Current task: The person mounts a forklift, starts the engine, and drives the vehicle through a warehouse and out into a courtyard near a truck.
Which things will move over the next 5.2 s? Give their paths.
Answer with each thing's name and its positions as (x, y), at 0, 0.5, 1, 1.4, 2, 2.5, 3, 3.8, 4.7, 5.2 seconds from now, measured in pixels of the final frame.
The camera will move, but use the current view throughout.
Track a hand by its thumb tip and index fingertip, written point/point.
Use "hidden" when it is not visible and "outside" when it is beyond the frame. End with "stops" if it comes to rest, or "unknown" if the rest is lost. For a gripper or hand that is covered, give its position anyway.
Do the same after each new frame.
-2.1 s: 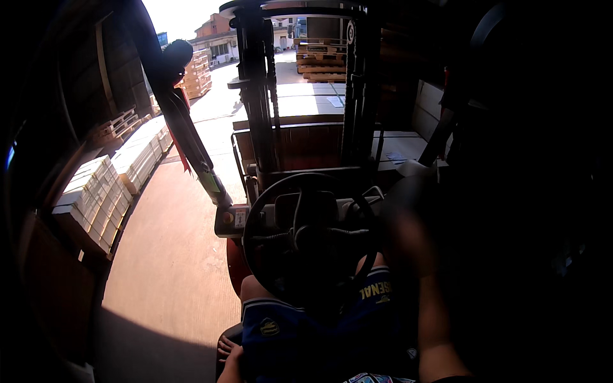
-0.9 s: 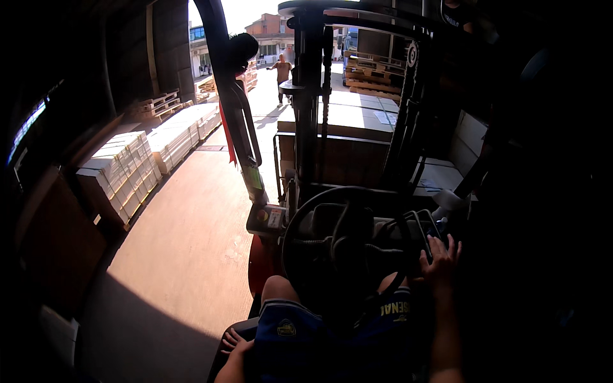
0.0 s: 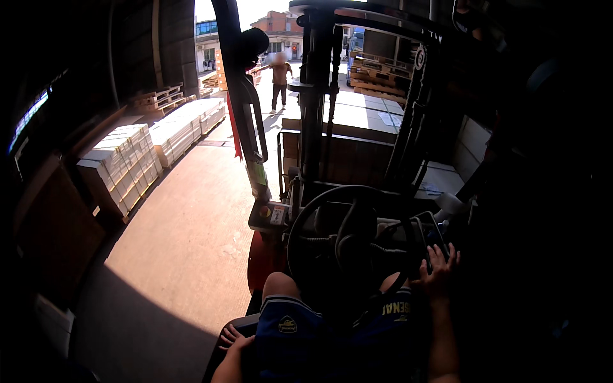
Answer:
black forklift steering wheel: (351, 248) (351, 248) (351, 248) (351, 248) (349, 248) (351, 248) (352, 248) (373, 246) (373, 248) (399, 244)
right hand: (426, 262)/(431, 247) (423, 262)/(430, 249) (420, 263)/(428, 249) (429, 250)/(430, 249) (425, 260)/(431, 255) (424, 262)/(430, 256) (418, 266)/(436, 247) (321, 311)/(309, 300) (264, 231)/(266, 231) (378, 209)/(377, 204)

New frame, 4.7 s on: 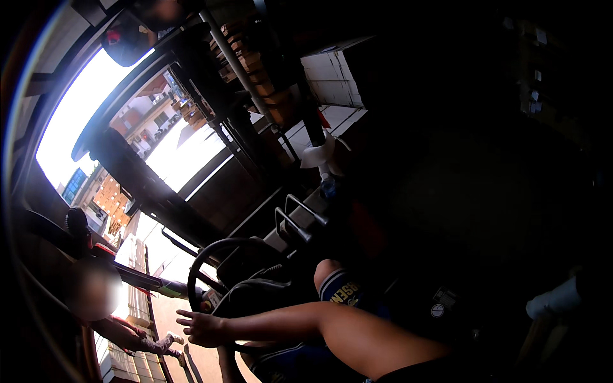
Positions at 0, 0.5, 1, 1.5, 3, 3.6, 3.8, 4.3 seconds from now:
black forklift steering wheel: (244, 295) (235, 291) (247, 291) (254, 286) (297, 318) (385, 295) (422, 275) (455, 209)
left hand: (220, 310)/(226, 311) (228, 321)/(227, 317) (222, 320)/(230, 323) (233, 324)/(227, 327) (287, 336)/(276, 349) (332, 325)/(319, 345) (343, 319)/(329, 341) (374, 304)/(357, 327)
right hand: (197, 332)/(200, 330) (233, 252)/(230, 247) (281, 352)/(284, 351) (186, 317)/(185, 313) (267, 236)/(254, 229) (285, 237)/(277, 235) (287, 244)/(278, 243) (462, 284)/(461, 291)

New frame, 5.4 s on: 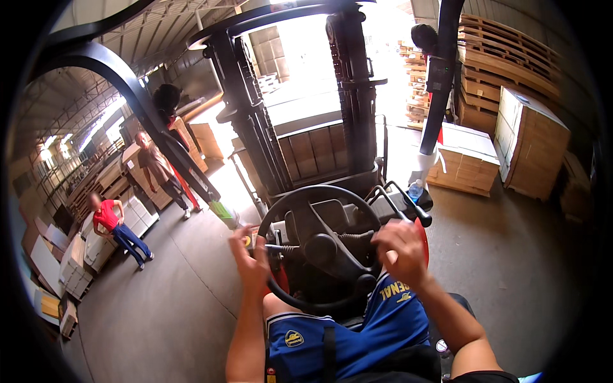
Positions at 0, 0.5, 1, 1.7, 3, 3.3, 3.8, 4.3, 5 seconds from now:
black forklift steering wheel: (321, 249) (322, 246) (314, 238) (303, 221) (312, 164) (315, 154) (317, 131) (321, 124) (310, 110)
black-handled lift lever: (405, 220) (396, 219) (392, 219) (388, 207) (381, 173) (380, 162) (385, 144) (379, 126) (364, 122)
left hand: (260, 238)/(249, 227) (387, 280)/(390, 272) (386, 239)/(388, 234) (322, 168)/(320, 166) (336, 131)/(336, 131) (347, 129)/(347, 129) (313, 149)/(313, 147) (321, 97)/(321, 97) (302, 96)/(302, 97)
right hand: (381, 246)/(378, 239) (401, 227)/(398, 214) (393, 227)/(392, 214) (376, 212)/(376, 197) (367, 159)/(367, 151) (365, 148)/(366, 142) (364, 130)/(365, 125) (356, 116)/(358, 111) (342, 108)/(343, 103)

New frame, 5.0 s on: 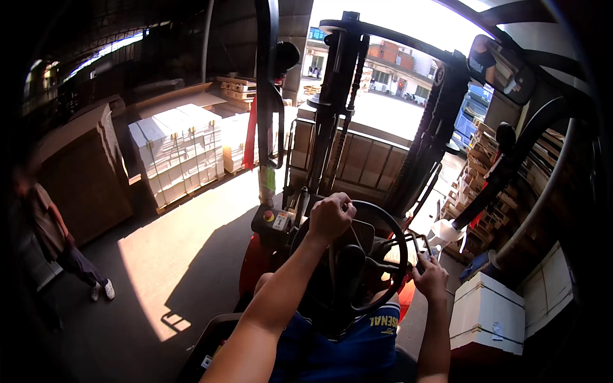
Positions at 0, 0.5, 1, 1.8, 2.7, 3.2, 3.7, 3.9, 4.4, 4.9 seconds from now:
black forklift steering wheel: (349, 259) (348, 204) (355, 165) (366, 141) (373, 127) (377, 122) (380, 117) (380, 116) (382, 113) (383, 111)
black-handled lift lever: (420, 264) (407, 223) (399, 185) (399, 156) (399, 139) (399, 131) (401, 128) (401, 126) (400, 121) (400, 119)
black-handled tilt lever: (432, 259) (432, 259) (432, 259) (415, 194) (411, 173) (411, 164) (411, 159) (411, 157) (411, 150) (410, 146)
left hand: (350, 205)/(347, 203) (312, 200)/(315, 196) (364, 196)/(368, 193) (383, 126)/(382, 126) (378, 112)/(376, 112) (375, 107)/(374, 108) (374, 106)/(373, 107) stops
right hand: (414, 270)/(420, 254) (403, 227)/(408, 217) (396, 187)/(400, 180) (397, 156)/(400, 152) (397, 139)/(399, 136) (398, 130)/(400, 129) (399, 126)/(404, 128) (398, 125)/(403, 126) (399, 121)/(401, 119) (398, 119)/(401, 117)

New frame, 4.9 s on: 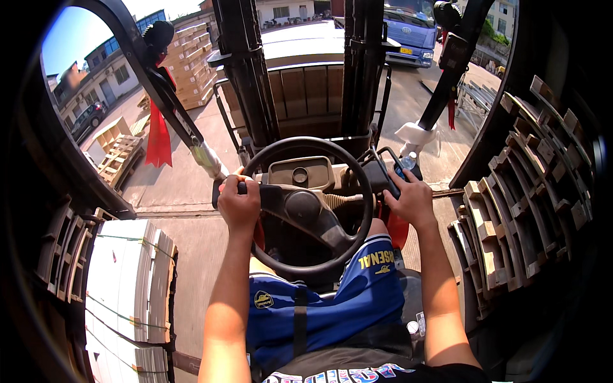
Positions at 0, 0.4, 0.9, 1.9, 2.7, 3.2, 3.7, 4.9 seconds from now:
black forklift steering wheel: (304, 206) (299, 165) (297, 130) (296, 109) (292, 81) (292, 67) (290, 58) (290, 41)
black-handled lift lever: (393, 189) (378, 154) (363, 124) (358, 107) (341, 82) (332, 66) (325, 57) (314, 43)
black-handled tilt lever: (405, 178) (389, 145) (372, 117) (367, 102) (347, 78) (337, 63) (329, 54) (318, 41)
left hand: (247, 180)/(245, 180) (252, 145)/(250, 147) (255, 115)/(254, 117) (264, 113)/(262, 115) (296, 100)/(295, 100) (317, 71)/(316, 70) (312, 60)/(311, 60) (304, 44)/(303, 44)
right hand: (387, 192)/(392, 172) (373, 157)/(377, 141) (359, 127)/(362, 115) (356, 108)/(357, 99) (339, 83)/(341, 76) (331, 67)/(332, 62) (324, 57)/(325, 53) (312, 42)/(314, 40)

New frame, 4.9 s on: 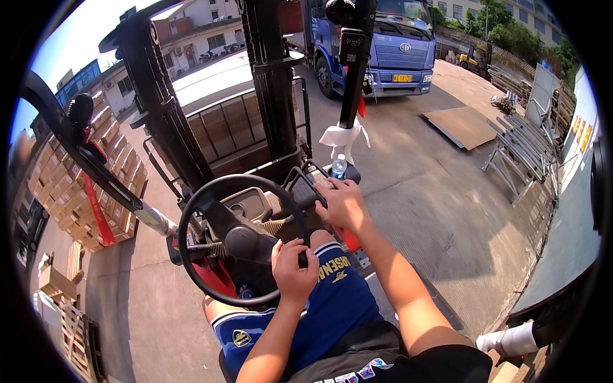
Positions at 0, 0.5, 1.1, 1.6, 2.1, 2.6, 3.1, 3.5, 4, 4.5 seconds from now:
black forklift steering wheel: (245, 240) (220, 183) (209, 144) (202, 129) (197, 119) (194, 109) (195, 100) (195, 95) (194, 91) (202, 89)
black-handled lift lever: (322, 200) (291, 163) (265, 130) (246, 116) (236, 107) (226, 101) (224, 91) (221, 87) (219, 83) (223, 82)
black-handled tilt lever: (334, 188) (301, 146) (272, 116) (254, 105) (243, 97) (232, 92) (228, 84) (225, 81) stops
left hand: (310, 251)/(306, 248) (260, 208)/(258, 205) (215, 171)/(214, 168) (177, 135)/(174, 133) (180, 106)/(178, 107) (199, 89)/(197, 88) (211, 84)/(210, 82) (207, 80)/(205, 80) (206, 76)/(205, 77) (214, 76)/(213, 77)
right hand: (318, 201)/(319, 185) (290, 165)/(289, 151) (265, 131)/(264, 121) (246, 117)/(247, 109) (236, 108)/(237, 102) (226, 101)/(228, 96) (223, 92)/(224, 87) (220, 88)/(221, 84) (218, 83)/(219, 79) (223, 82)/(223, 79)

